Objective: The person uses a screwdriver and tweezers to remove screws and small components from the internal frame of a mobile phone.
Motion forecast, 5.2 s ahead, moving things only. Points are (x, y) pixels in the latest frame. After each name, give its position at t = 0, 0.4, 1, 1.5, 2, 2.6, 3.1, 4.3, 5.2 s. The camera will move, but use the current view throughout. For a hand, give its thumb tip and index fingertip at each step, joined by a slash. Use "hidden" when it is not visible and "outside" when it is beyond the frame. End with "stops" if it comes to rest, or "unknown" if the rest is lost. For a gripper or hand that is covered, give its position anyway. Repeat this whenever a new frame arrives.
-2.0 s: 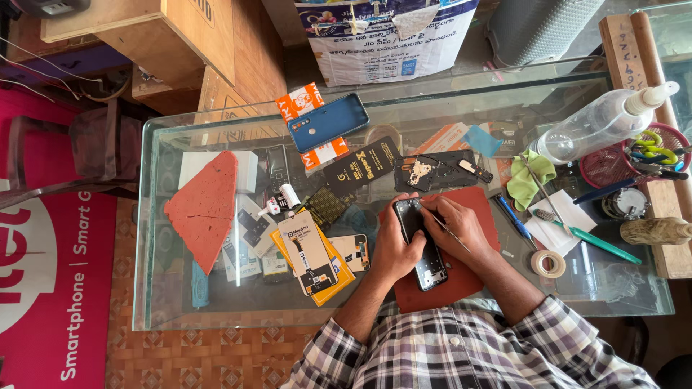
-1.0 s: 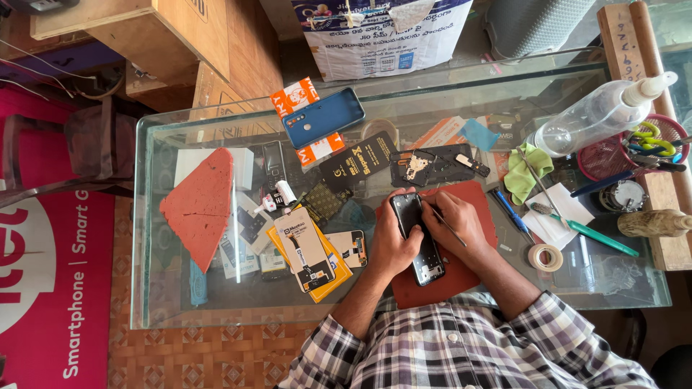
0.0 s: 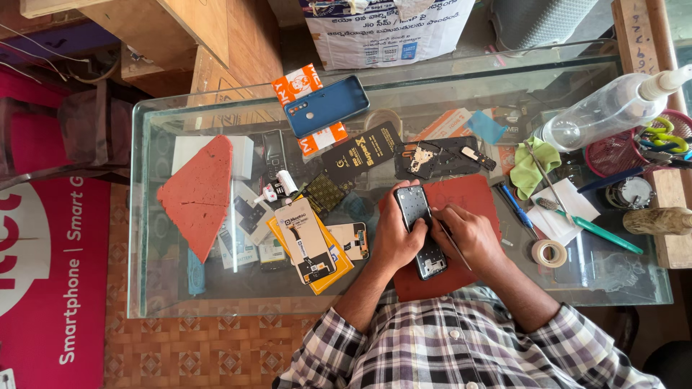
metal tweezers: (453, 244) (456, 245) (452, 242) (462, 271) (477, 299) (474, 296) (448, 222) stops
right hand: (433, 226)/(434, 216) (435, 224)/(439, 218) (434, 224)/(436, 215) (445, 255)/(443, 240) (451, 280)/(453, 269) (451, 280)/(455, 275) (427, 204)/(428, 197) stops

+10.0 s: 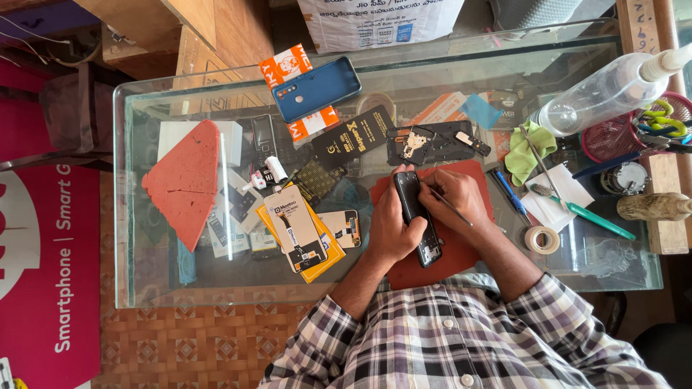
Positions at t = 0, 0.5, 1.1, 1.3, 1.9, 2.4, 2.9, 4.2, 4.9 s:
metal tweezers: (450, 206) (448, 204) (446, 203) (446, 203) (460, 239) (487, 240) (483, 224) (450, 200) (452, 199)
right hand: (424, 190)/(427, 186) (421, 184)/(424, 180) (422, 185)/(424, 179) (422, 186)/(426, 181) (434, 225)/(441, 225) (453, 222)/(459, 202) (458, 213)/(464, 209) (430, 191)/(430, 182) (430, 189)/(431, 183)

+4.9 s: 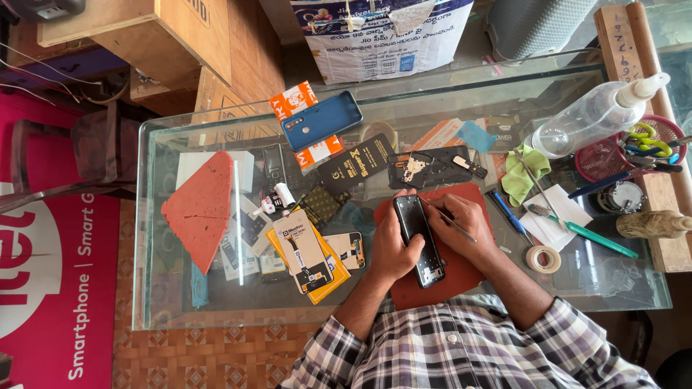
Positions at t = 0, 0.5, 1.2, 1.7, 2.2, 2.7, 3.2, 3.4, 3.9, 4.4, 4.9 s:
black phone frame: (418, 240) (419, 241) (418, 240) (417, 241) (417, 241) (417, 242) (396, 234) (395, 239) (404, 250) stops
metal tweezers: (452, 221) (449, 227) (474, 288) (462, 265) (461, 256) (475, 294) (476, 237) stops
small grimy squeeze bottle with nozzle: (651, 225) (651, 225) (651, 225) (651, 225) (651, 225) (651, 225) (651, 225) (651, 225) (657, 223) (487, 263) (475, 260)
left hand: (416, 236)/(403, 191) (416, 237)/(403, 191) (415, 235)/(402, 191) (415, 236)/(401, 192) (415, 236)/(403, 192) (413, 236)/(401, 193) (399, 235)/(369, 204) (407, 253)/(364, 213) (422, 284)/(363, 226) (418, 273)/(373, 235) (419, 273)/(377, 236)
right hand: (430, 212)/(431, 206) (430, 217)/(431, 212) (450, 272)/(454, 270) (439, 247)/(446, 247) (440, 247)/(449, 249) (456, 291)/(462, 289) (498, 252)/(481, 215) (610, 241)/(665, 238) (636, 237)/(681, 227) (478, 274)/(488, 243) (467, 273)/(473, 240)

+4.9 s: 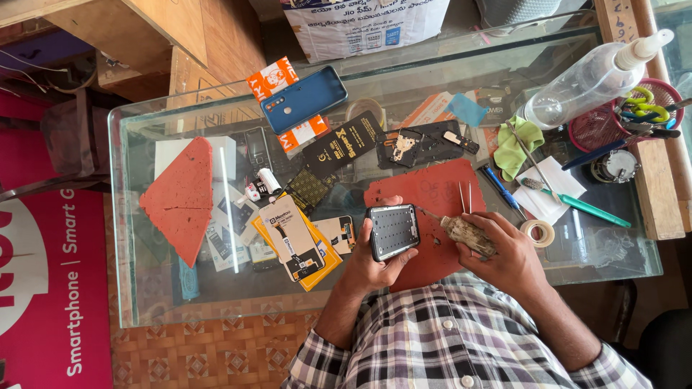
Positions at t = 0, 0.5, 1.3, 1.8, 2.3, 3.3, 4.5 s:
metal tweezers: (467, 206) (467, 206) (467, 206) (467, 206) (467, 206) (435, 202) (443, 207)
small grimy squeeze bottle with nozzle: (468, 236) (469, 239) (633, 199) (653, 189) (640, 192) stops
left hand: (412, 252)/(367, 218) (412, 251)/(365, 218) (415, 249)/(347, 212) (418, 252)/(379, 197) (419, 252)/(384, 199) (421, 249)/(386, 196) (421, 247)/(388, 194)
right hand: (461, 249)/(466, 215) (462, 253)/(468, 221) (612, 211)/(662, 195) (621, 196)/(691, 189) (468, 216)/(485, 209) (446, 221)/(431, 204) (444, 222)/(431, 205)

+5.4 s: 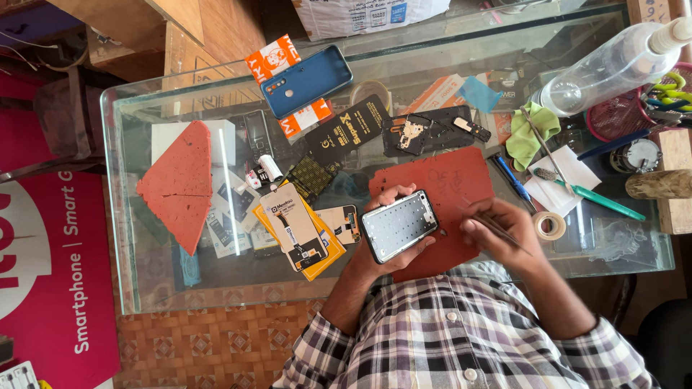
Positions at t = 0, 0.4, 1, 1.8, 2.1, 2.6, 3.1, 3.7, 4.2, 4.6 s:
metal tweezers: (495, 231) (489, 239) (477, 250) (470, 249) (471, 249) (471, 248) (465, 245) (466, 243) (459, 235) (458, 234)
left hand: (432, 242)/(400, 198) (433, 241)/(400, 192) (430, 240)/(399, 196) (428, 241)/(399, 196) (428, 241)/(399, 197) (430, 240)/(399, 197) (429, 243)/(409, 200) (430, 243)/(408, 199) (428, 243)/(410, 199) (429, 244)/(419, 204)
right hand: (471, 224)/(467, 216) (472, 230)/(475, 215) (456, 241)/(459, 236) (453, 240)/(452, 234) (450, 237)/(452, 233) (449, 236)/(455, 235) (446, 235)/(453, 232) (444, 229)/(449, 227) (438, 222)/(440, 215) (437, 220)/(440, 214)

